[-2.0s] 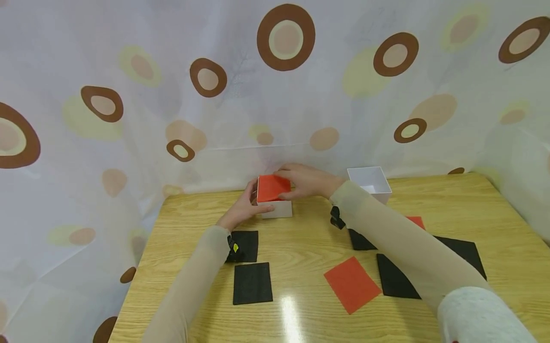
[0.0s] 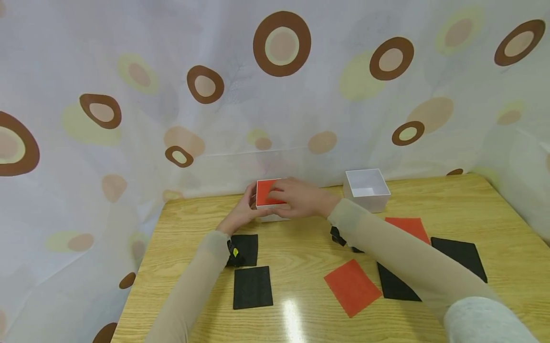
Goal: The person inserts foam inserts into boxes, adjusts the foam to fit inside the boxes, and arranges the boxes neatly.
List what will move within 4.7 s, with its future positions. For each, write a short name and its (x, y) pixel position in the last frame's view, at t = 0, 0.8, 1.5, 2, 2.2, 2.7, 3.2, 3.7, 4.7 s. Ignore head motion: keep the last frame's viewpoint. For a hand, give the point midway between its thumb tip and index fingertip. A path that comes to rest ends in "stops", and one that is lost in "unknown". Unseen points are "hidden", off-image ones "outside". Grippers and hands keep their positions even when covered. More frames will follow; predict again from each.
right hand: (277, 205) (273, 202) (267, 202) (269, 204) (268, 203) (273, 203) (283, 204) (288, 201) (291, 205)

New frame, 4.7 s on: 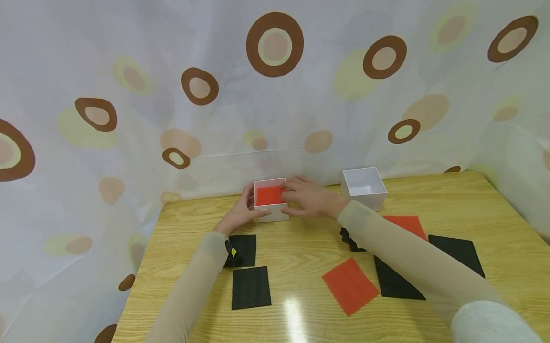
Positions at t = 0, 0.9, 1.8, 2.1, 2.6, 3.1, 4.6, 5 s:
red foam square: (350, 286) (350, 286) (350, 286) (350, 286) (348, 285) (349, 284) (340, 268) (332, 250)
right hand: (288, 205) (315, 218) (348, 263) (354, 275) (355, 275) (354, 276) (348, 260) (342, 244)

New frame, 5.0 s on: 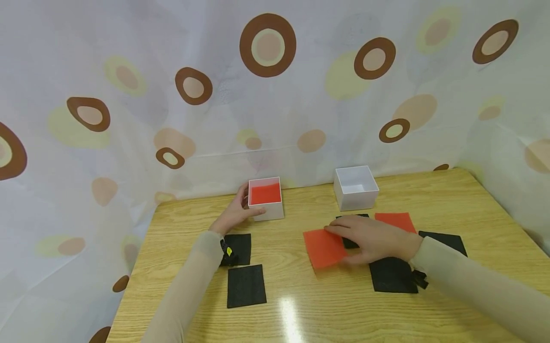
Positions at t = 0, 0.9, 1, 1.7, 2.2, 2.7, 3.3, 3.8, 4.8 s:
red foam square: (326, 248) (307, 214) (304, 211) (286, 195) (276, 188) (266, 186) (264, 189) (264, 190) (260, 191)
right hand: (336, 241) (319, 210) (316, 207) (299, 193) (288, 186) (278, 184) (275, 189) (274, 189) (266, 200)

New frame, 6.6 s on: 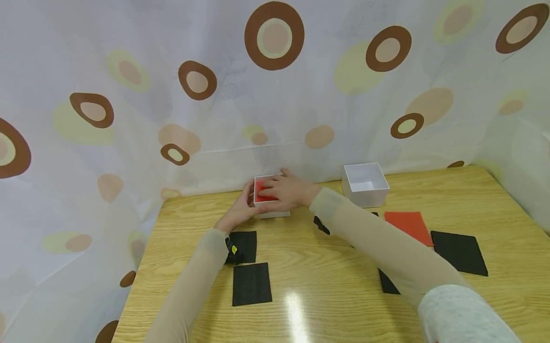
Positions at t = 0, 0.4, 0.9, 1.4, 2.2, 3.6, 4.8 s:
right hand: (267, 201) (271, 206) (285, 193) (314, 191) (374, 210) (414, 228) (414, 225)

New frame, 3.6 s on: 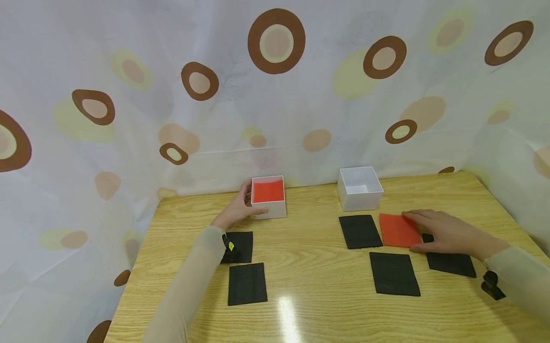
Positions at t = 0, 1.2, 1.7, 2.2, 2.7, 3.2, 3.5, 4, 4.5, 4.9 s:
red foam square: (400, 231) (403, 230) (404, 224) (390, 218) (360, 210) (335, 203) (320, 199) (293, 191) (276, 184) (268, 185)
right hand: (407, 230) (406, 227) (410, 222) (398, 216) (368, 204) (343, 195) (329, 191) (305, 186) (290, 183) (280, 185)

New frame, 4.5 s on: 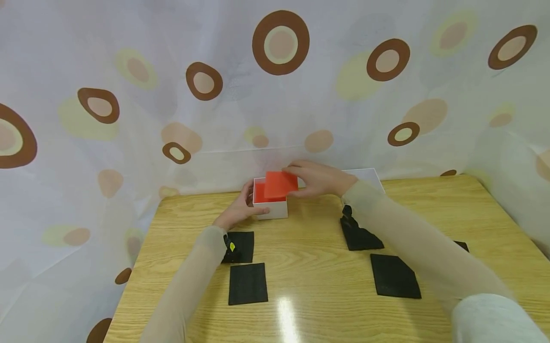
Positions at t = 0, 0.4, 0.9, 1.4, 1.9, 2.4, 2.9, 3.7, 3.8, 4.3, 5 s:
red foam square: (281, 184) (271, 186) (270, 187) (269, 189) (268, 190) (266, 191) (269, 191) (269, 192) (267, 191) (264, 192) (263, 194)
right hand: (292, 184) (281, 185) (278, 188) (279, 191) (275, 196) (273, 202) (284, 201) (281, 200) (274, 202) (268, 206) (264, 200)

